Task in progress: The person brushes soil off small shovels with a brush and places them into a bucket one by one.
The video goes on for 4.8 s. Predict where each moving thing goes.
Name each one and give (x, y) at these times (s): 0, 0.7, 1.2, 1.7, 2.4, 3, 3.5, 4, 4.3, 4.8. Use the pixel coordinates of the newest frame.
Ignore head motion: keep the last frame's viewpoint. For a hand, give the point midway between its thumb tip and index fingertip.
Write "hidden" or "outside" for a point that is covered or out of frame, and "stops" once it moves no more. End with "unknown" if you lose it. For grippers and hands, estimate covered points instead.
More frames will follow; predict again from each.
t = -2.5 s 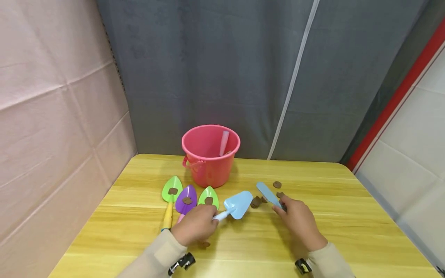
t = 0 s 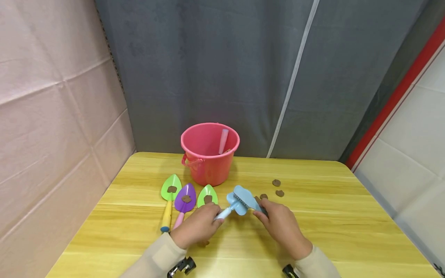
blue cleaning brush: (248, 199) (266, 193) (242, 204) (262, 188) (253, 190) (240, 195) (256, 186) (246, 193) (262, 186) (243, 195)
right hand: (258, 215) (273, 206) (254, 218) (268, 204) (261, 205) (252, 209) (263, 202) (255, 208) (267, 202) (254, 209)

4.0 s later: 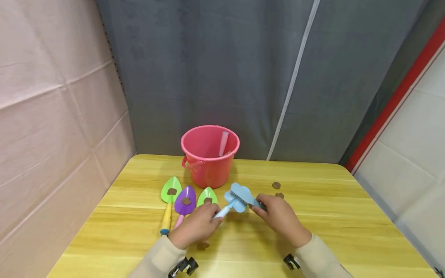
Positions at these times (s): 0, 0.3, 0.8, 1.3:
light blue toy shovel: (233, 203) (235, 201) (234, 203) (228, 183)
blue cleaning brush: (246, 195) (261, 188) (243, 197) (267, 190)
left hand: (221, 221) (222, 220) (221, 221) (213, 204)
right hand: (255, 210) (267, 204) (253, 212) (273, 205)

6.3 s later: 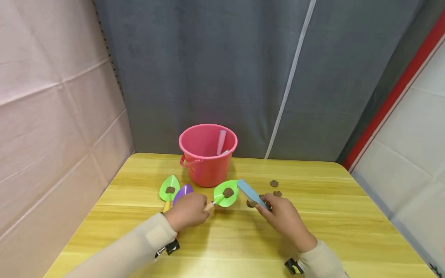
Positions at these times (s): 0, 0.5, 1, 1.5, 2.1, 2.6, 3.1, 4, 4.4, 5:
blue cleaning brush: (251, 193) (239, 204) (246, 204) (255, 197) (242, 205) (245, 203) (256, 198) (247, 203) (259, 192) (246, 199)
green shovel with wooden handle: (221, 197) (236, 203) (235, 206) (229, 205) (232, 205) (232, 205) (228, 206) stops
left hand: (205, 214) (217, 219) (217, 221) (212, 223) stops
right hand: (258, 209) (249, 221) (255, 220) (260, 214) (252, 219) (254, 218) (264, 213) (258, 218) (266, 209) (253, 213)

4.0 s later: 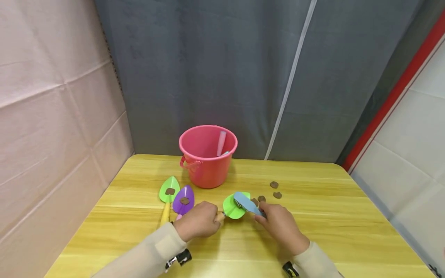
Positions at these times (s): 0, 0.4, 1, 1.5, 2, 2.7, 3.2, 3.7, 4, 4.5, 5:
blue cleaning brush: (248, 204) (259, 193) (246, 200) (257, 195) (237, 209) (263, 192) (263, 194) (263, 194) (262, 193) (238, 204) (238, 206)
green shovel with wooden handle: (232, 208) (229, 206) (228, 208) (229, 207) (234, 205) (229, 202) (227, 201) (230, 198) (228, 199) (230, 202) (231, 206)
left hand: (215, 226) (213, 227) (213, 227) (211, 228) (215, 227) (214, 221) (214, 213) (214, 213) (215, 216) (218, 224) (218, 226)
right hand: (258, 219) (266, 210) (254, 214) (264, 210) (248, 223) (270, 207) (270, 208) (270, 209) (269, 209) (248, 219) (248, 221)

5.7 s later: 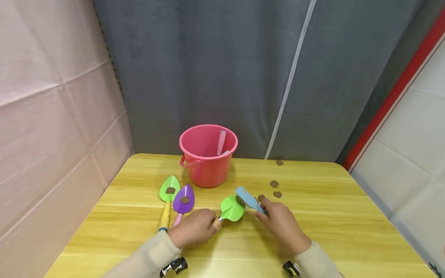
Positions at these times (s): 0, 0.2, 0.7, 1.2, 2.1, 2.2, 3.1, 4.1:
blue cleaning brush: (250, 200) (257, 194) (237, 200) (246, 190) (248, 189) (251, 189) (253, 188) (259, 193)
green shovel with wooden handle: (229, 211) (227, 207) (228, 201) (228, 200) (228, 198) (228, 198) (231, 203) (227, 202)
left hand: (216, 231) (215, 227) (216, 220) (217, 219) (218, 218) (217, 219) (219, 222) (216, 224)
right hand: (258, 215) (265, 209) (247, 213) (254, 205) (255, 205) (257, 204) (259, 204) (267, 207)

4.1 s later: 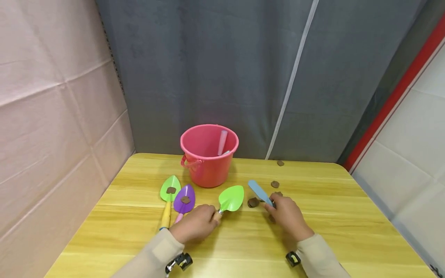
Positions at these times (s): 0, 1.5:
left hand: (217, 224) (195, 149)

